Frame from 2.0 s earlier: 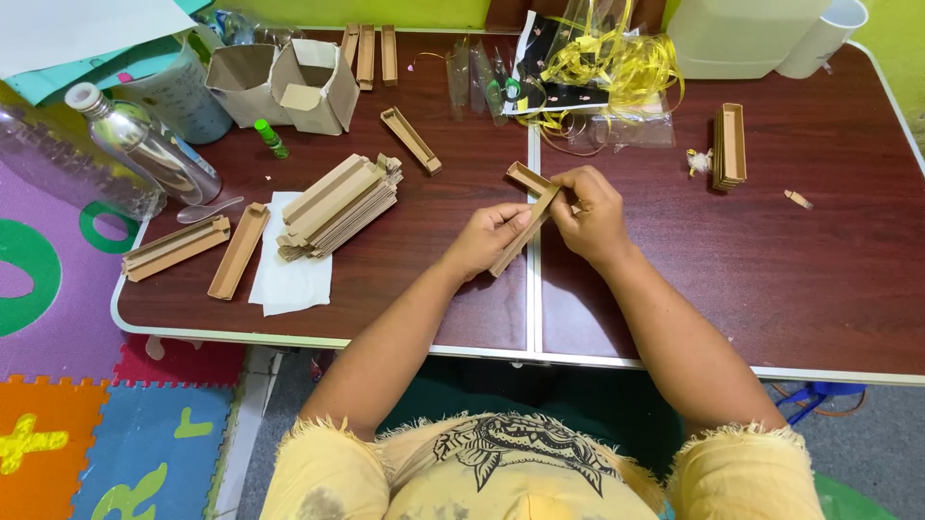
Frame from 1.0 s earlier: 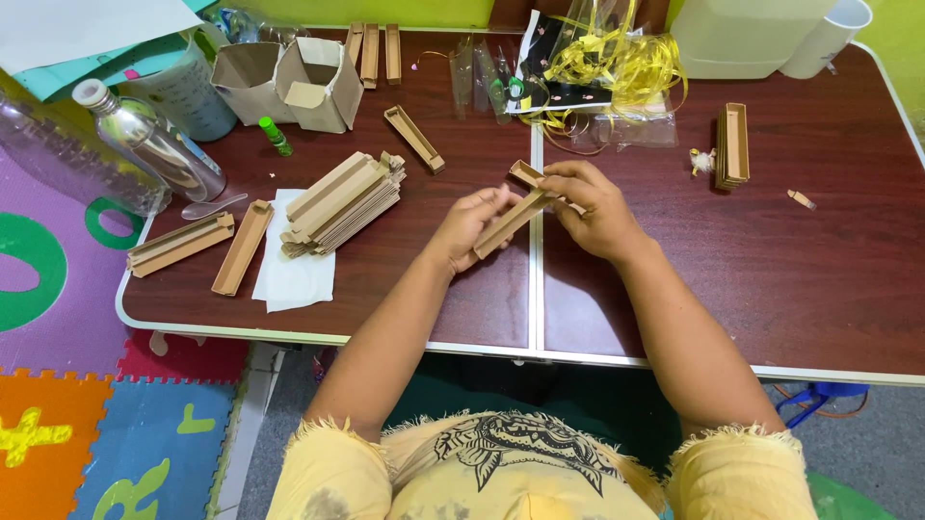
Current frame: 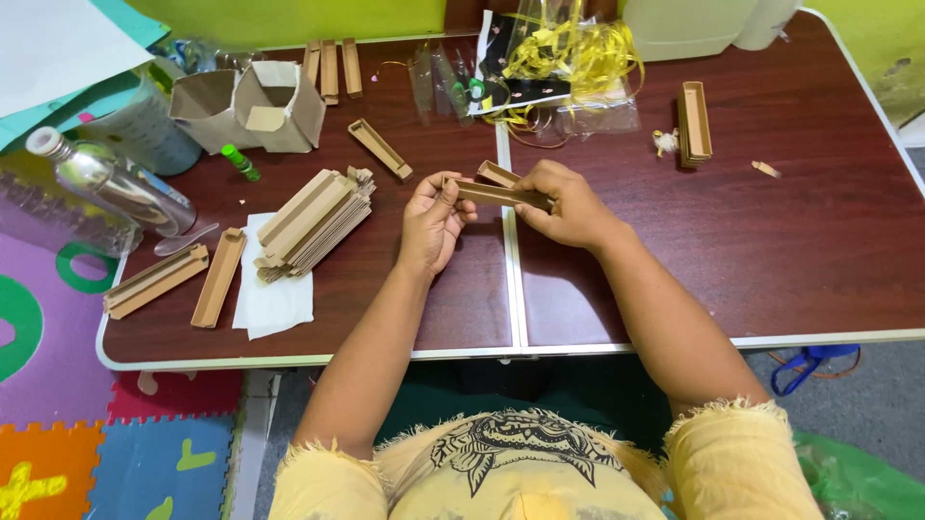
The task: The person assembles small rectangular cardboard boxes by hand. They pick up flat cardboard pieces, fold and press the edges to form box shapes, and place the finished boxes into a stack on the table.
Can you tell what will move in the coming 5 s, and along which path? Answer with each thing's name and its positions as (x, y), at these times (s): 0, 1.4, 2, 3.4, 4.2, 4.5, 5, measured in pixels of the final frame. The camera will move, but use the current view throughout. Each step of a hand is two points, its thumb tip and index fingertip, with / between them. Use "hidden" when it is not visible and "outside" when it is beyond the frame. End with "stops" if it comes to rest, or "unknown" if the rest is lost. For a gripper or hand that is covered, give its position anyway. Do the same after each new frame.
small brown cardboard box: (500, 195) (696, 111) stops
small brown cardboard box: (509, 179) (509, 179) (517, 180) (481, 200) (493, 186) stops
left hand: (452, 182)/(457, 175) (468, 192)/(470, 187) (456, 187)/(457, 184) (445, 197)/(453, 181) (466, 199)/(458, 172) (464, 194)/(459, 179) (461, 192)/(456, 179)
right hand: (518, 208)/(518, 189) (691, 129)/(714, 128) (526, 189)/(528, 174) (502, 203)/(485, 202) (524, 192)/(517, 171) (531, 189)/(530, 154) (537, 177)/(533, 153)

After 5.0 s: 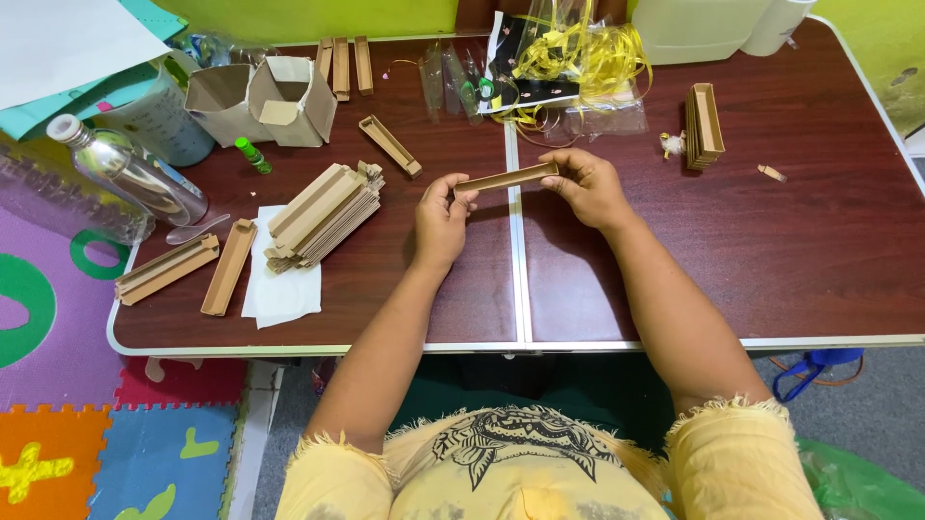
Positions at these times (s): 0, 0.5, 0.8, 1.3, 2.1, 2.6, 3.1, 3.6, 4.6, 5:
small brown cardboard box: (507, 178) (513, 183) (519, 184) (508, 181) (497, 184) (500, 181) (555, 120) (725, 91) (707, 111) (712, 116)
left hand: (470, 191)/(466, 178) (488, 197)/(482, 177) (498, 203)/(491, 183) (479, 194)/(471, 175) (450, 180)/(456, 174) (455, 182)/(456, 166) (474, 192)/(460, 173) (487, 203)/(481, 183) (494, 212)/(491, 192) (497, 214)/(493, 194)
right hand: (546, 178)/(544, 153) (553, 174)/(544, 163) (561, 172)/(550, 163) (547, 172)/(542, 162) (529, 194)/(528, 170) (534, 189)/(533, 173) (578, 146)/(586, 136) (722, 120)/(731, 121) (705, 132)/(723, 128) (716, 138)/(730, 136)

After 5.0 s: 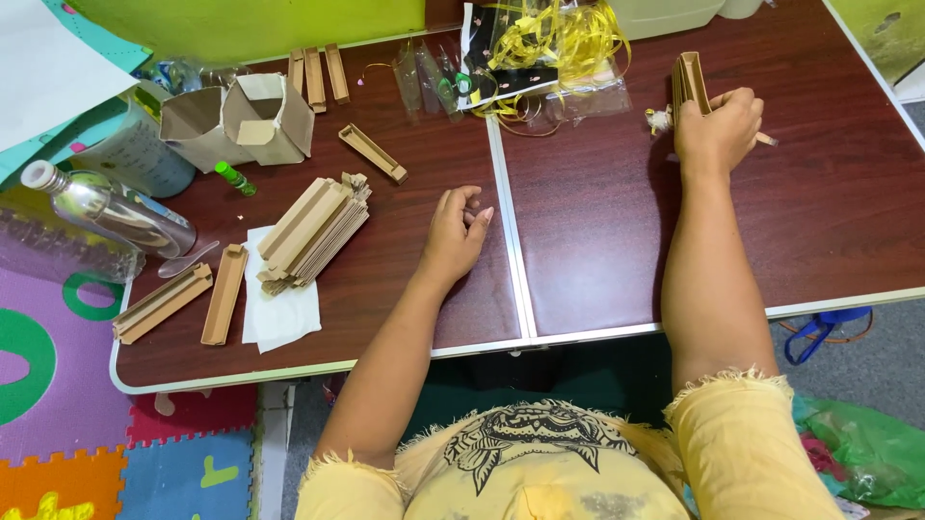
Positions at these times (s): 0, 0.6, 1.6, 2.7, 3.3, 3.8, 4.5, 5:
flat creased cardboard box blank: (303, 224) (303, 224) (303, 224) (303, 224) (303, 224) (281, 203) (244, 200) (246, 174)
left hand: (487, 212)/(481, 192) (493, 216)/(486, 196) (493, 214)/(487, 201) (308, 156)/(296, 155) (322, 196)/(307, 187) (323, 196)/(315, 191) (304, 187)/(297, 187) (351, 170)/(336, 146)
right hand: (702, 108)/(716, 105) (690, 96)/(703, 83) (661, 100)/(722, 74) (514, 209)/(511, 173) (514, 206)/(510, 172) (516, 206)/(513, 172) (520, 207)/(515, 174) (516, 196)/(513, 167)

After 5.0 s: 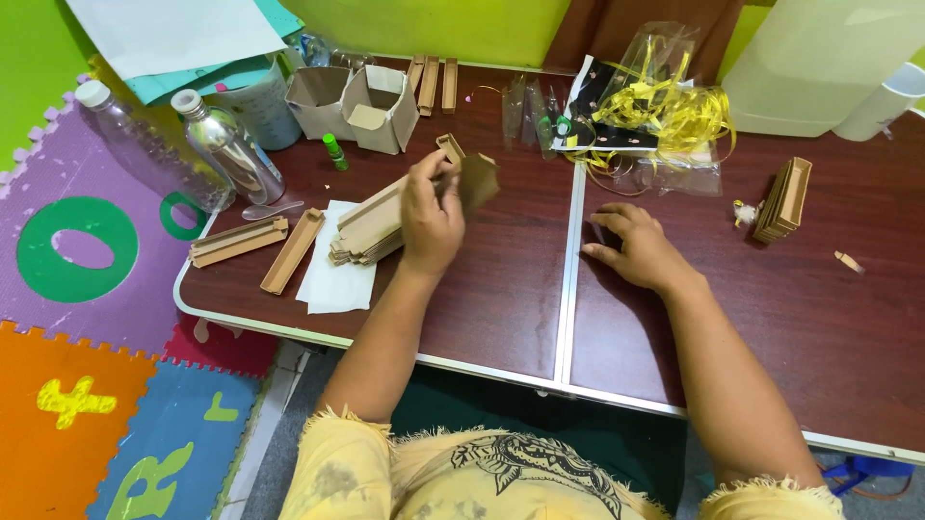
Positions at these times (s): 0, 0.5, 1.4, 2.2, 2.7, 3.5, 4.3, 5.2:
flat creased cardboard box blank: (465, 182) (553, 213) (597, 187) (601, 180) (603, 180) (600, 173) (589, 167) (594, 186)
left hand: (448, 179)/(444, 156) (531, 202)/(523, 193) (558, 198)/(558, 199) (555, 211)/(563, 212) (572, 228)/(562, 226) (559, 211)/(558, 215) (554, 200)/(553, 207) (565, 234)/(572, 231)
right hand: (585, 247)/(589, 219) (573, 251)/(577, 212) (594, 207)/(586, 214) (585, 229)/(586, 212) (588, 224)/(589, 223) (584, 226)/(574, 210) (584, 225)/(584, 214) (583, 237)/(590, 234)

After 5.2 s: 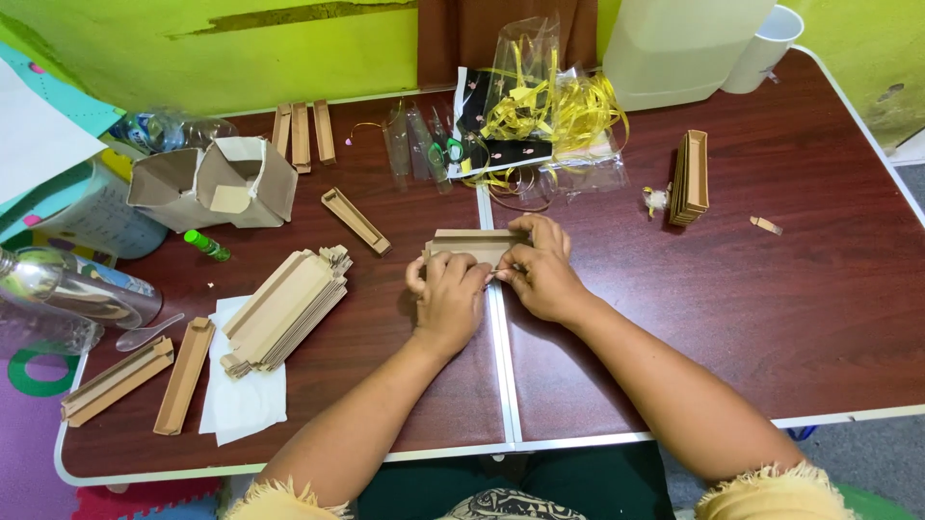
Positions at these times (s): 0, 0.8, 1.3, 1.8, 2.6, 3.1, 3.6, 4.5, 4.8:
flat creased cardboard box blank: (478, 250) (473, 247) (479, 250) (490, 247) (491, 242) (488, 239) (480, 259) (496, 295) (490, 299)
left hand: (481, 278)/(487, 272) (474, 268)/(473, 269) (477, 273)/(473, 274) (472, 273)/(469, 272) (453, 267)/(460, 270) (452, 261)/(442, 251) (449, 264)/(447, 258) (477, 278)/(471, 258) (476, 279)/(473, 281)
right hand: (499, 276)/(506, 272) (508, 261)/(511, 257) (498, 270)/(503, 266) (503, 265)/(511, 263) (500, 265)/(512, 258) (509, 254)/(521, 249) (496, 272)/(510, 262) (498, 267)/(500, 272) (489, 274)/(494, 274)

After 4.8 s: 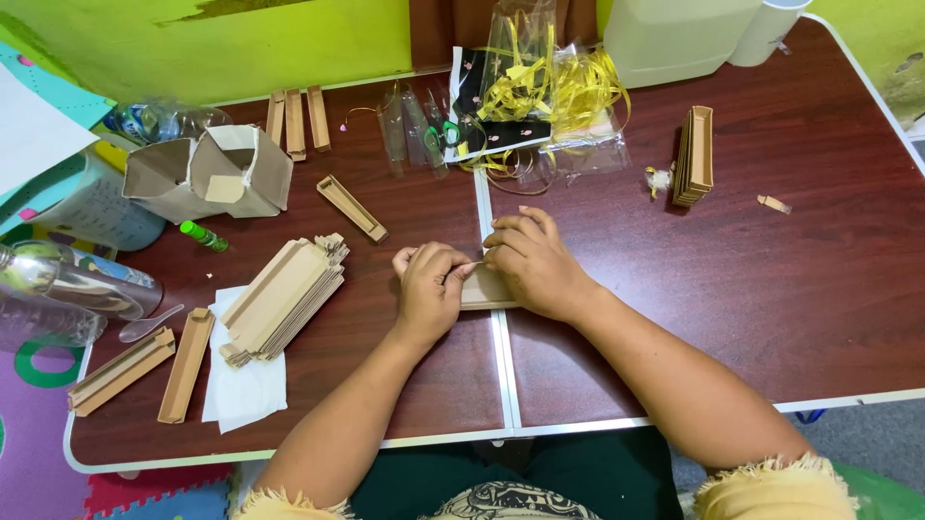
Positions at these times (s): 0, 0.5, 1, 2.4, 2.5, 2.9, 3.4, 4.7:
flat creased cardboard box blank: (487, 285) (495, 290) (487, 273) (479, 213) (476, 218) (456, 241) (480, 252) (456, 240)
left hand: (472, 264)/(470, 267) (470, 262)/(466, 266) (455, 251)/(452, 253) (441, 235)/(420, 213) (443, 235)/(424, 214) (438, 232)/(434, 219) (466, 251)/(463, 237) (455, 237)/(459, 264)
right hand: (486, 260)/(491, 259) (487, 262)/(505, 259) (499, 252)/(513, 247) (524, 214)/(540, 221) (521, 217)/(536, 224) (493, 258)/(508, 257) (498, 246)/(503, 255) (458, 304)/(464, 269)

